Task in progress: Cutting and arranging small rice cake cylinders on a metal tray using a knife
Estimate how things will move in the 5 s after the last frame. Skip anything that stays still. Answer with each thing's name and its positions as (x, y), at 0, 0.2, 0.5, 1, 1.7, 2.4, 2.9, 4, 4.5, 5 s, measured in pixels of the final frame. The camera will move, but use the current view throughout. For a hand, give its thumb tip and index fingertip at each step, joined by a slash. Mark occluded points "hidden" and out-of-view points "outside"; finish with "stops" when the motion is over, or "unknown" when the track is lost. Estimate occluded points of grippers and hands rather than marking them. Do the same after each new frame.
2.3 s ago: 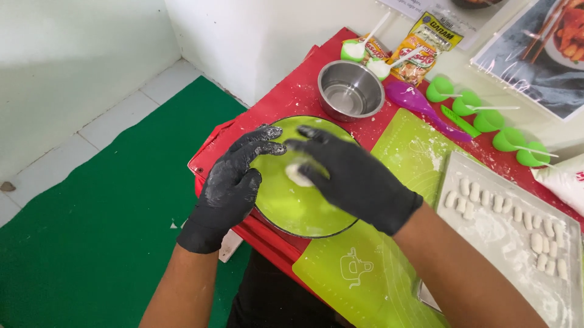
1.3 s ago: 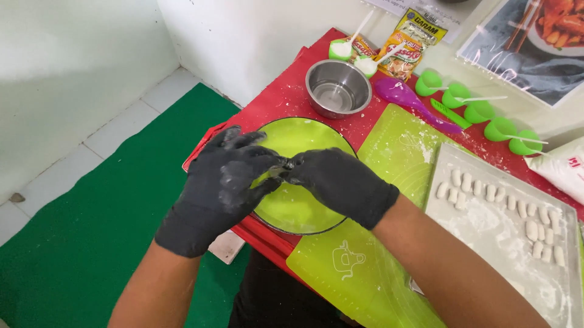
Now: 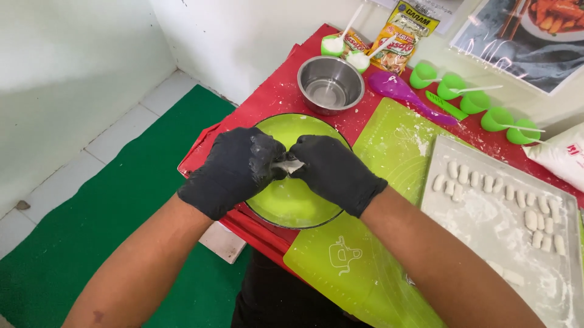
left hand: (287, 172)/(280, 160) (283, 172)/(278, 161) (289, 176)/(282, 159) (299, 170)/(288, 166) (297, 169)/(292, 161) (341, 169)/(340, 136) (492, 205)/(514, 175) (444, 232)/(478, 214) (362, 234)/(365, 198) (425, 208)/(417, 156)
right hand: (286, 173)/(291, 161) (289, 169)/(293, 161) (299, 169)/(298, 166) (307, 169)/(305, 166) (313, 172)/(315, 168) (398, 189)/(391, 181) (536, 297)/(511, 232) (578, 285)/(579, 213) (558, 290)/(496, 201) (509, 311)/(514, 281)

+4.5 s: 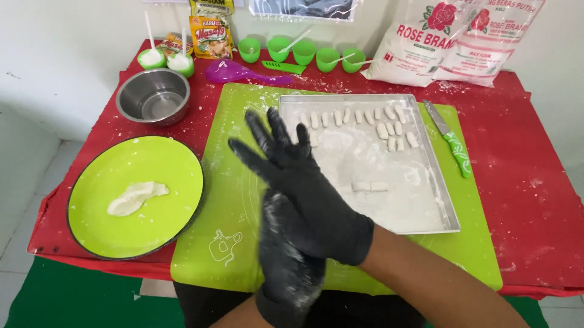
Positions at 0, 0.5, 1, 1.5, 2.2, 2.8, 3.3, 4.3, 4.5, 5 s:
small rice cake dough piece: hidden hidden (300, 190) (272, 117) (290, 139) hidden hidden hidden hidden hidden
left hand: (203, 225)/(197, 190) (213, 179)/(201, 135) (310, 186)/(315, 155) (266, 87)/(294, 75) (294, 118)/(310, 108) (297, 120)/(312, 110) (299, 120)/(313, 111) (299, 121)/(314, 112) (302, 132)/(313, 105) (262, 120)/(290, 85)
right hand: (269, 203)/(231, 150) (297, 231)/(287, 205) (314, 198)/(300, 156) (387, 194)/(374, 172) (373, 195)/(362, 176) (364, 197)/(352, 175) (354, 192)/(345, 177) (354, 186)/(344, 171) (370, 160)/(362, 141) (291, 177)/(266, 139)

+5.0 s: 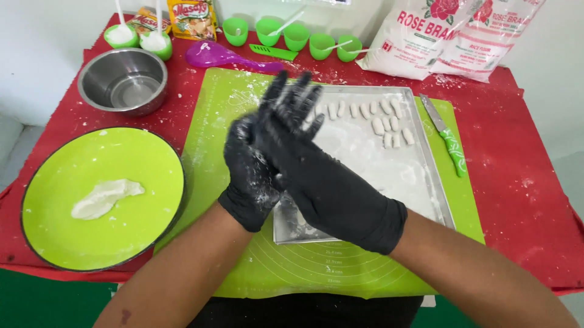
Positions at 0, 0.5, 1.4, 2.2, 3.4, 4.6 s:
left hand: (256, 112)/(287, 72) (273, 105)/(290, 91) (273, 106)/(287, 99) (275, 107)/(289, 99) (278, 107)/(292, 100) (281, 109)/(293, 100)
right hand: (290, 178)/(261, 135) (312, 137)/(307, 109) (314, 189)/(296, 184) (315, 195)/(295, 183) (331, 201)/(306, 199) (349, 193)/(305, 194)

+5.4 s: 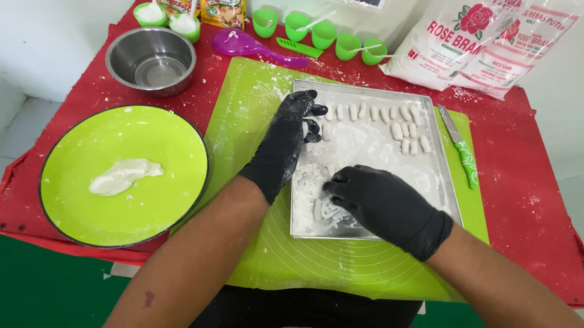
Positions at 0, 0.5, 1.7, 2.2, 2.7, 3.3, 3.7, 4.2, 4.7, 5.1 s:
small rice cake dough piece: (305, 128) (306, 128) (308, 131) hidden hidden (310, 135) (325, 134) hidden hidden hidden
left hand: (314, 101)/(316, 93) (314, 100)/(318, 92) (312, 100)/(320, 95) (328, 98)/(324, 103) (323, 107)/(332, 97) (310, 106)/(325, 100) (304, 98)/(334, 92) (236, 87)/(268, 55) (296, 118)/(295, 94) (237, 93)/(254, 61)
right hand: (332, 203)/(327, 193) (339, 202)/(332, 191) (346, 168)/(343, 158) (171, 156)/(165, 160) (260, 130)/(251, 119) (339, 216)/(318, 193) (341, 152)/(340, 105) (299, 161)/(282, 144) (299, 145)/(304, 82) (297, 166)/(283, 139)

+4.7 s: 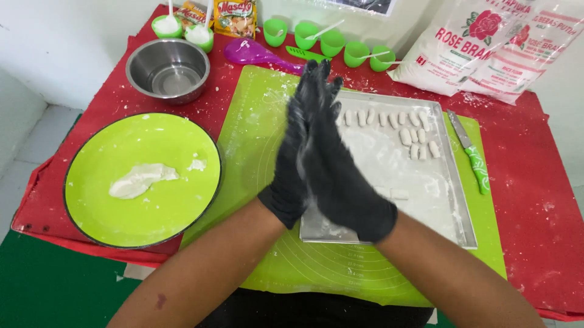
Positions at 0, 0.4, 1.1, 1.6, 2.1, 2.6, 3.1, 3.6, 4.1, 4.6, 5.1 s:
small rice cake dough piece: hidden hidden hidden hidden hidden hidden (357, 213) (364, 224) (426, 201) (425, 199) hidden
left hand: (303, 124)/(301, 101) (246, 100)/(262, 70) (280, 92)/(284, 70) (282, 92)/(286, 70) (282, 92)/(286, 71) (283, 91)/(285, 70) (281, 91)/(286, 70) (285, 90)/(291, 70) (289, 91)/(295, 72) (290, 92)/(296, 72) (294, 93)/(296, 72)
right hand: (306, 148)/(310, 89) (304, 169)/(290, 143) (356, 199)/(336, 174) (354, 201)/(337, 181) (353, 241)/(346, 201) (331, 231)/(332, 177) (374, 235)/(362, 214) (365, 230)/(364, 215) (437, 201)/(427, 187) (416, 253)/(427, 204) (421, 207)/(425, 161)

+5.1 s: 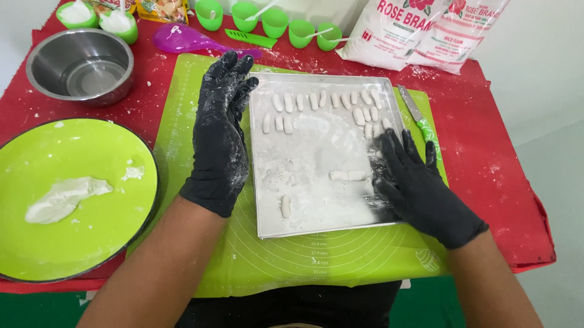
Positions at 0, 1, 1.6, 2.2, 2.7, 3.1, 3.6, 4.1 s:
right hand: (380, 187)/(381, 141) (381, 210)/(387, 159) (377, 214)/(388, 162) (398, 239)/(397, 188) (373, 203)/(380, 151) (383, 200)/(380, 155) (388, 238)/(394, 181) (372, 192)/(378, 139)

